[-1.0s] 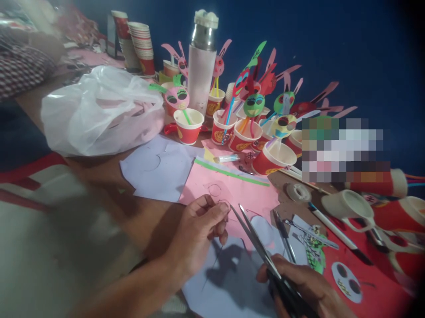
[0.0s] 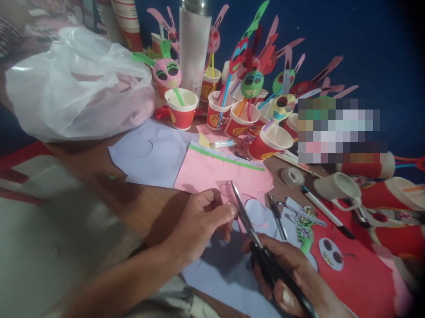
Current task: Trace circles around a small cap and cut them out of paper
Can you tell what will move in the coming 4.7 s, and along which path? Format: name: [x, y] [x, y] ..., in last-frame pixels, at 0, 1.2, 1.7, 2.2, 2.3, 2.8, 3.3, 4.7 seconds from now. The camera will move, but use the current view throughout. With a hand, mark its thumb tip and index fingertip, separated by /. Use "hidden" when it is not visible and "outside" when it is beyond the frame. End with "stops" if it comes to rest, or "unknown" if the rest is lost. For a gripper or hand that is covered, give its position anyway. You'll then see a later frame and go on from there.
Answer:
small pink paper piece with traced circles: [230, 200] [233, 202] [234, 204] [234, 204] [234, 204] [235, 205] [241, 204] [239, 207]
left hand: [236, 207]/[230, 215] [241, 213]/[234, 220] [240, 214]/[235, 220] [240, 214]/[234, 222] [240, 214]/[233, 221] [240, 216]/[231, 222] [245, 215]/[236, 223] [237, 221]/[229, 228]
right hand: [270, 285]/[243, 251] [269, 290]/[251, 271] [269, 288]/[254, 272] [272, 290]/[251, 268] [272, 289]/[250, 265] [266, 295]/[259, 272] [263, 291]/[262, 270] [276, 302]/[254, 261]

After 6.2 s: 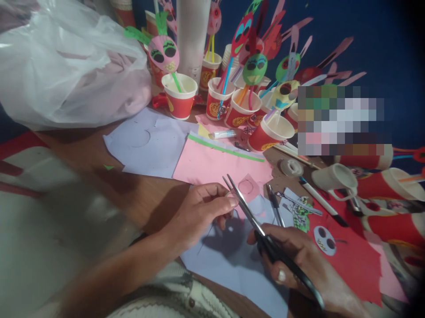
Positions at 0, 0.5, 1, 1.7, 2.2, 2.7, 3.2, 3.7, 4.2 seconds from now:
small pink paper piece with traced circles: [241, 193] [241, 195] [242, 200] [244, 201] [246, 198] [243, 202] [243, 204] [245, 202] [241, 205]
right hand: [266, 276]/[252, 249] [272, 277]/[253, 253] [271, 278]/[251, 242] [271, 283]/[254, 251] [279, 278]/[255, 250] [276, 281]/[257, 256] [278, 289]/[258, 260] [277, 284]/[255, 255] [271, 281]/[253, 253]

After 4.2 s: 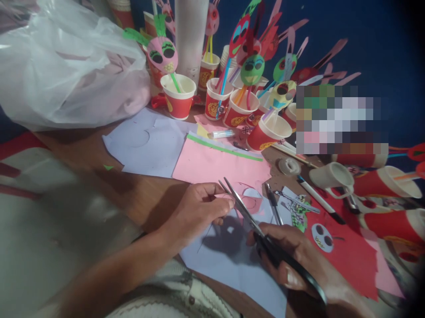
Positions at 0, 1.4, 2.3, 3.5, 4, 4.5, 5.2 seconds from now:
small pink paper piece with traced circles: [239, 203] [242, 208] [238, 202] [232, 205] [231, 203] [229, 200] [228, 198]
left hand: [233, 203]/[231, 207] [232, 208]/[234, 215] [231, 198]/[226, 211] [229, 204]/[225, 213] stops
right hand: [269, 276]/[252, 250] [278, 283]/[258, 255] [274, 271]/[248, 249] [273, 278]/[253, 256] [274, 276]/[253, 256] [272, 273]/[250, 252] [271, 280]/[252, 254]

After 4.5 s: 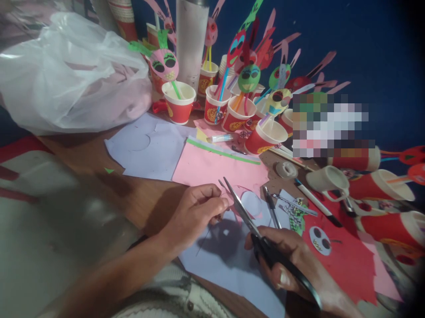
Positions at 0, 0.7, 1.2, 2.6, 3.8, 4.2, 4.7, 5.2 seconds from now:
small pink paper piece with traced circles: [228, 202] [226, 201] [226, 201] [233, 208] [234, 211] [234, 211] [237, 209] [232, 209]
left hand: [227, 201]/[221, 213] [225, 203]/[220, 214] [227, 202]/[216, 215] [230, 209]/[222, 221] [231, 211]/[222, 223] [231, 211]/[224, 221] [234, 206]/[228, 220] [229, 206]/[225, 217]
right hand: [269, 274]/[248, 254] [268, 281]/[250, 257] [270, 279]/[250, 257] [274, 286]/[250, 246] [272, 282]/[252, 253] [271, 287]/[252, 257] [270, 285]/[250, 254] [266, 280]/[248, 252]

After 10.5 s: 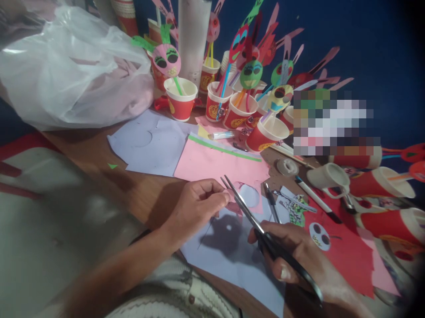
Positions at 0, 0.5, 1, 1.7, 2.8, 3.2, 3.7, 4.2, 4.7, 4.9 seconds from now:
left hand: [229, 195]/[226, 204] [228, 193]/[225, 203] [230, 192]/[227, 201] [230, 196]/[225, 206] [231, 200]/[226, 210] [233, 201]/[227, 210] [232, 201]/[225, 210] [232, 203]/[226, 212] stops
right hand: [270, 274]/[252, 246] [271, 274]/[253, 246] [270, 267]/[253, 246] [263, 268]/[247, 247] [264, 272]/[249, 248] [268, 274]/[251, 252] [266, 276]/[250, 248] [269, 272]/[248, 244] [269, 275]/[253, 252] [271, 277]/[253, 251]

